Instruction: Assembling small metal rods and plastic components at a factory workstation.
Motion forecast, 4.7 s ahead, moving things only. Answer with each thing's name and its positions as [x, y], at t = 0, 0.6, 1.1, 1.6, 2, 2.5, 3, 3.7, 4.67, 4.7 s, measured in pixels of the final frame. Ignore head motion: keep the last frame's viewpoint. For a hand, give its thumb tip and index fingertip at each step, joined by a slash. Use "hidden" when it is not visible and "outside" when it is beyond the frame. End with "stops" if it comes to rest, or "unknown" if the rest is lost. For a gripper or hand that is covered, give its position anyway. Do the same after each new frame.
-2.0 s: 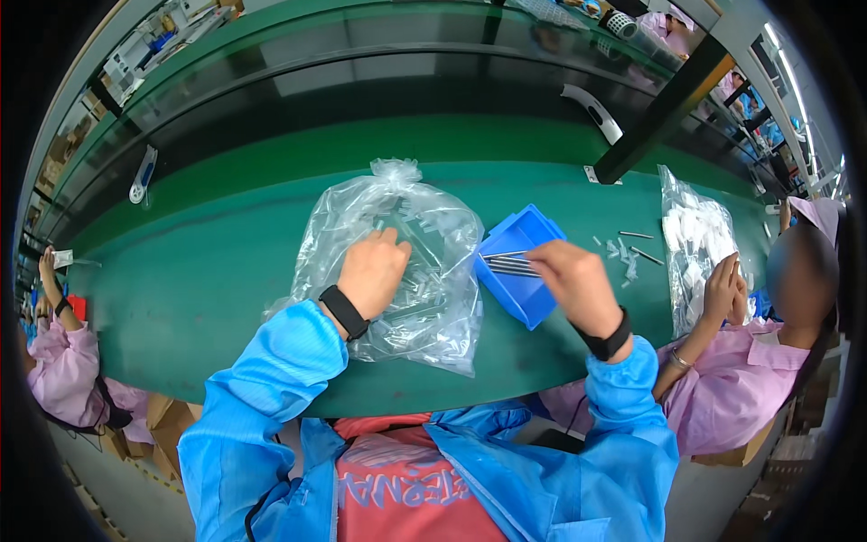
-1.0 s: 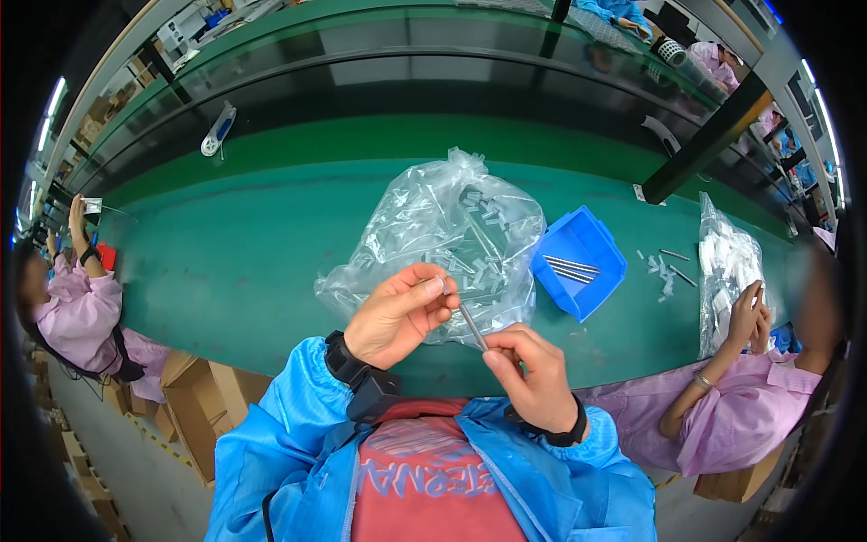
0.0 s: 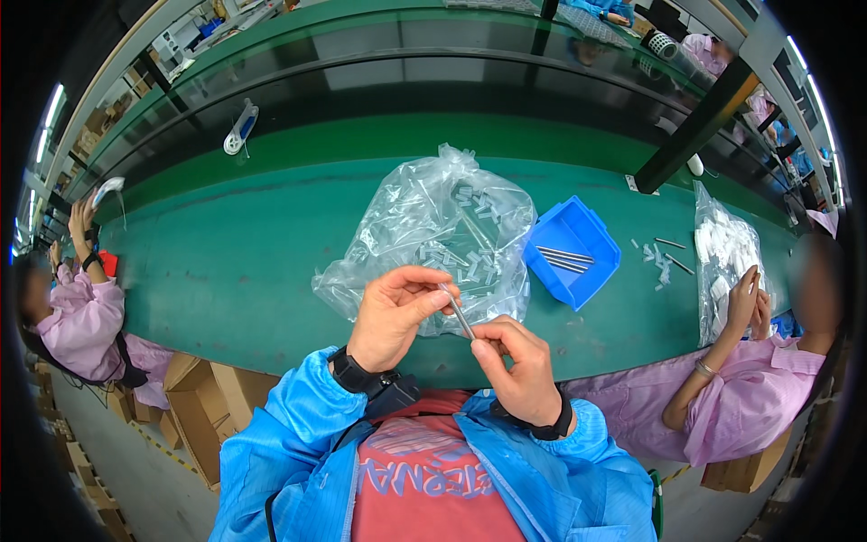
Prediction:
thin steel rod: [462, 320] [465, 320] [469, 322] [467, 323] [451, 323] [384, 300] [397, 291] [435, 301] [429, 306] [429, 306]
small translucent plastic cap: [446, 290] [452, 292] [459, 296] [459, 298] [439, 300] [354, 281] [359, 280] [385, 288] [381, 297] [381, 297]
small translucent plastic cap: hidden hidden hidden hidden hidden hidden [467, 298] [494, 312] [485, 316] [485, 316]
left hand: [440, 297]/[445, 276] [451, 305]/[458, 275] [459, 308]/[465, 279] [455, 307]/[461, 283] [437, 311]/[449, 296] [365, 289]/[376, 282] [371, 282]/[381, 280] [411, 289]/[417, 290] [408, 295]/[408, 301] [408, 295]/[408, 301]
right hand: [477, 343]/[475, 335] [476, 344]/[476, 334] [475, 341]/[475, 331] [472, 345]/[473, 333] [459, 342]/[459, 332] [464, 265]/[452, 258] [474, 307]/[469, 288] [495, 322]/[498, 308] [487, 326]/[489, 314] [486, 326]/[489, 314]

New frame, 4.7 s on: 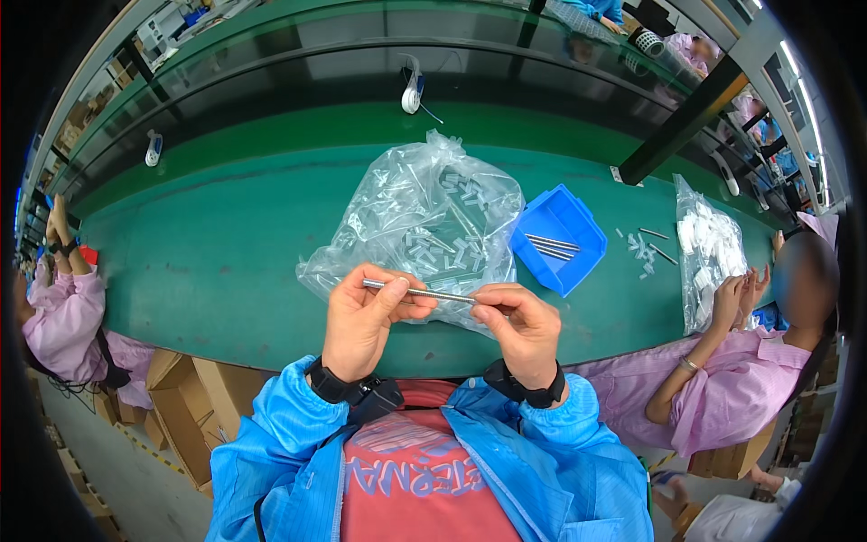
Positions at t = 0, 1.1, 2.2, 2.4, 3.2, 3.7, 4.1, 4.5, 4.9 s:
thin steel rod: [420, 291] [425, 294] [630, 270] [629, 280] [624, 301] [642, 279] [658, 258] [658, 258] hidden
small translucent plastic cap: [370, 283] [376, 303] [613, 261] [613, 271] [609, 296] hidden hidden hidden hidden
left hand: [399, 279]/[399, 286] [405, 294]/[404, 296] [323, 205]/[327, 207] [301, 174]/[305, 177] [313, 184]/[315, 188] [331, 185]/[331, 184] [424, 258]/[437, 248] [423, 246]/[426, 240] [421, 248]/[426, 241]
right hand: [477, 311]/[479, 298] [475, 309]/[478, 269] [644, 281]/[648, 279] [652, 266]/[656, 262] [632, 309]/[635, 304] [666, 269]/[668, 268] [589, 237]/[587, 229] [560, 242]/[555, 240] [570, 231]/[569, 224]

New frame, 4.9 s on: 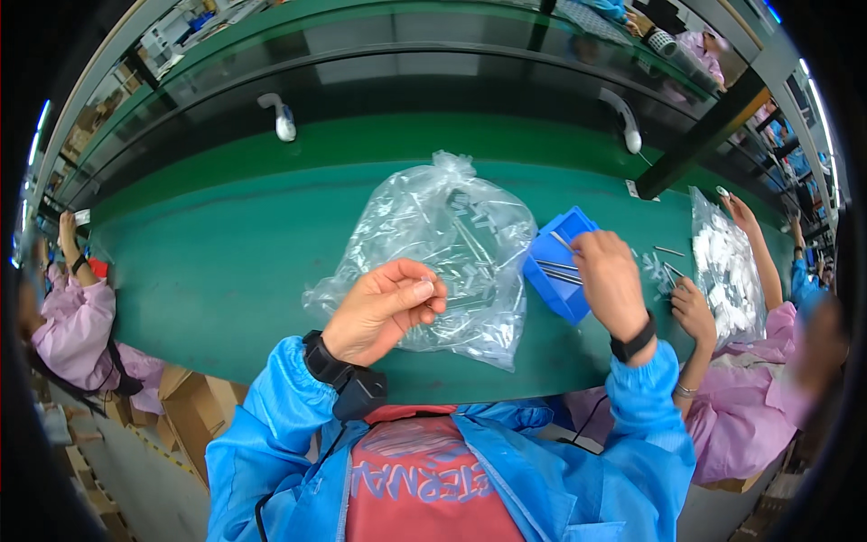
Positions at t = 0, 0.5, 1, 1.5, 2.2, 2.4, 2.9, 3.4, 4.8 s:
thin steel rod: [568, 245] [448, 350] [450, 352] [447, 356] [448, 354] [447, 352] [451, 356] [463, 349] [464, 356]
small translucent plastic cap: [429, 282] [429, 328] [430, 328] [425, 327] [432, 325] [431, 322] [439, 332] [476, 335] [472, 345]
left hand: [425, 287]/[430, 278] [417, 311]/[422, 313] [428, 334]/[422, 321] [430, 341]/[428, 312] [430, 340]/[431, 306] [429, 336]/[432, 305] [446, 345]/[461, 342] [457, 358]/[477, 354] [457, 365]/[473, 363]
right hand: [584, 258]/[582, 251] [463, 372]/[462, 355] [468, 371]/[467, 357] [457, 372]/[456, 359] [459, 370]/[459, 357] [457, 371]/[456, 357] [469, 363]/[469, 347] [486, 342]/[486, 319] [478, 355]/[479, 333]

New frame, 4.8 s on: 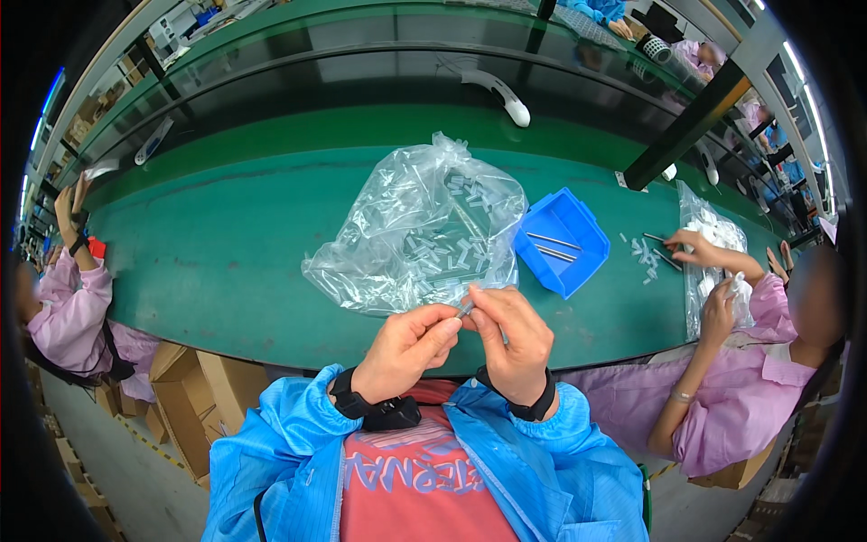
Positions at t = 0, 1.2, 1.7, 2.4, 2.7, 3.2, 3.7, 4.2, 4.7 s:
thin steel rod: [459, 314] [455, 314] [446, 317] [396, 318] [403, 305] [424, 293] [425, 293] [426, 296] [439, 302]
small translucent plastic cap: [467, 304] [462, 306] [450, 311] [387, 299] [372, 285] [377, 279] [378, 280] [381, 279] [388, 297]
small translucent plastic cap: hidden hidden hidden hidden [453, 274] [481, 309] [480, 308] [492, 306] [495, 304]
left hand: [452, 323]/[468, 325] [450, 323]/[464, 326] [440, 324]/[453, 329] [393, 315]/[406, 310] [391, 298]/[401, 294] [402, 284]/[411, 279] [405, 283]/[414, 281] [404, 287]/[413, 285] [421, 299]/[423, 293]
right hand: [473, 313]/[474, 288] [471, 316]/[474, 296] [463, 322]/[460, 301] [472, 268]/[466, 262] [463, 278]/[459, 267] [480, 320]/[485, 303] [481, 315]/[484, 303] [500, 303]/[498, 292] [504, 309]/[502, 297]

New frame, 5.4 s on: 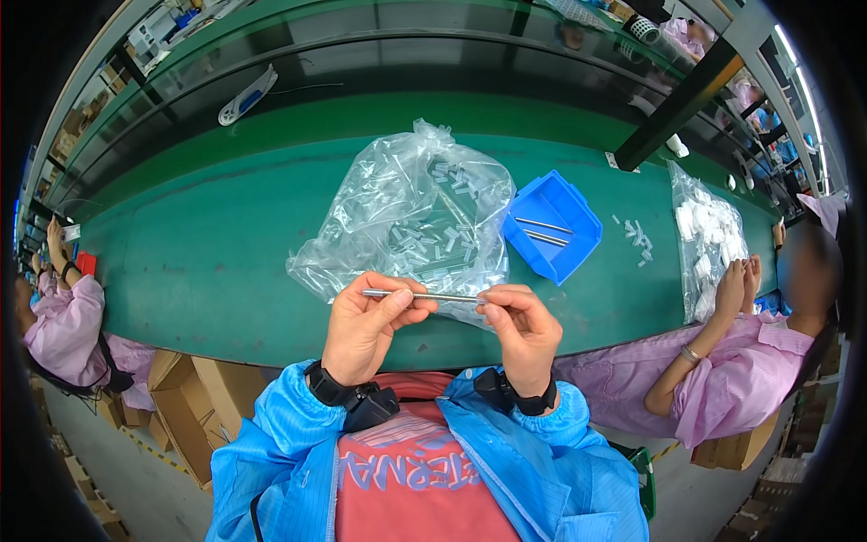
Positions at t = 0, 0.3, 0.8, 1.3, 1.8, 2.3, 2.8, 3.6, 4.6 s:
thin steel rod: [425, 295] [425, 299] [425, 298] [455, 306] [451, 307] [455, 304] [454, 307] [453, 308] [456, 314]
small translucent plastic cap: [482, 301] [481, 301] [475, 296] [489, 284] [479, 288] [485, 283] [483, 286] [483, 288] [478, 295]
left hand: [403, 291]/[404, 290] [406, 295]/[407, 293] [410, 296]/[410, 297] [435, 323]/[445, 313] [438, 320]/[447, 310] [437, 319]/[446, 310] [437, 321]/[445, 313] [436, 320]/[445, 311] [438, 323]/[457, 320]
right hand: [487, 308]/[490, 295] [488, 306]/[488, 292] [484, 300]/[484, 283] [484, 297]/[494, 267] [480, 299]/[486, 271] [485, 296]/[491, 269] [489, 299]/[492, 272] [491, 300]/[489, 274] [485, 293]/[462, 284]

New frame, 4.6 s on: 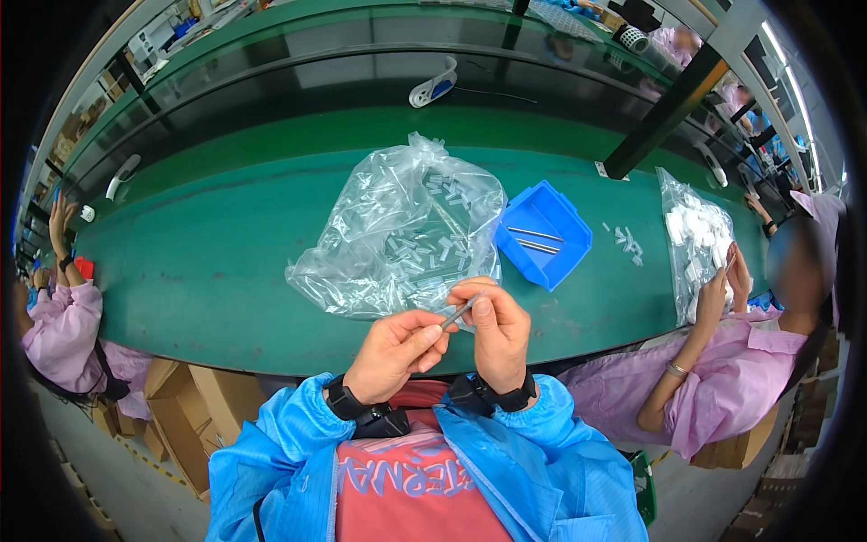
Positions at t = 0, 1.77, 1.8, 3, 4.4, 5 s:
thin steel rod: [451, 320] [457, 326] [454, 329] [450, 312] [464, 320] [567, 270]
left hand: [434, 328]/[452, 326] [438, 329]/[458, 346] [439, 331]/[459, 348] [437, 321]/[453, 329] [455, 333]/[473, 336] [443, 268]/[450, 257]
right hand: [479, 298]/[457, 290] [491, 299]/[454, 297] [490, 301]/[455, 299] [480, 309]/[476, 280] [474, 313]/[456, 322] [614, 256]/[619, 254]

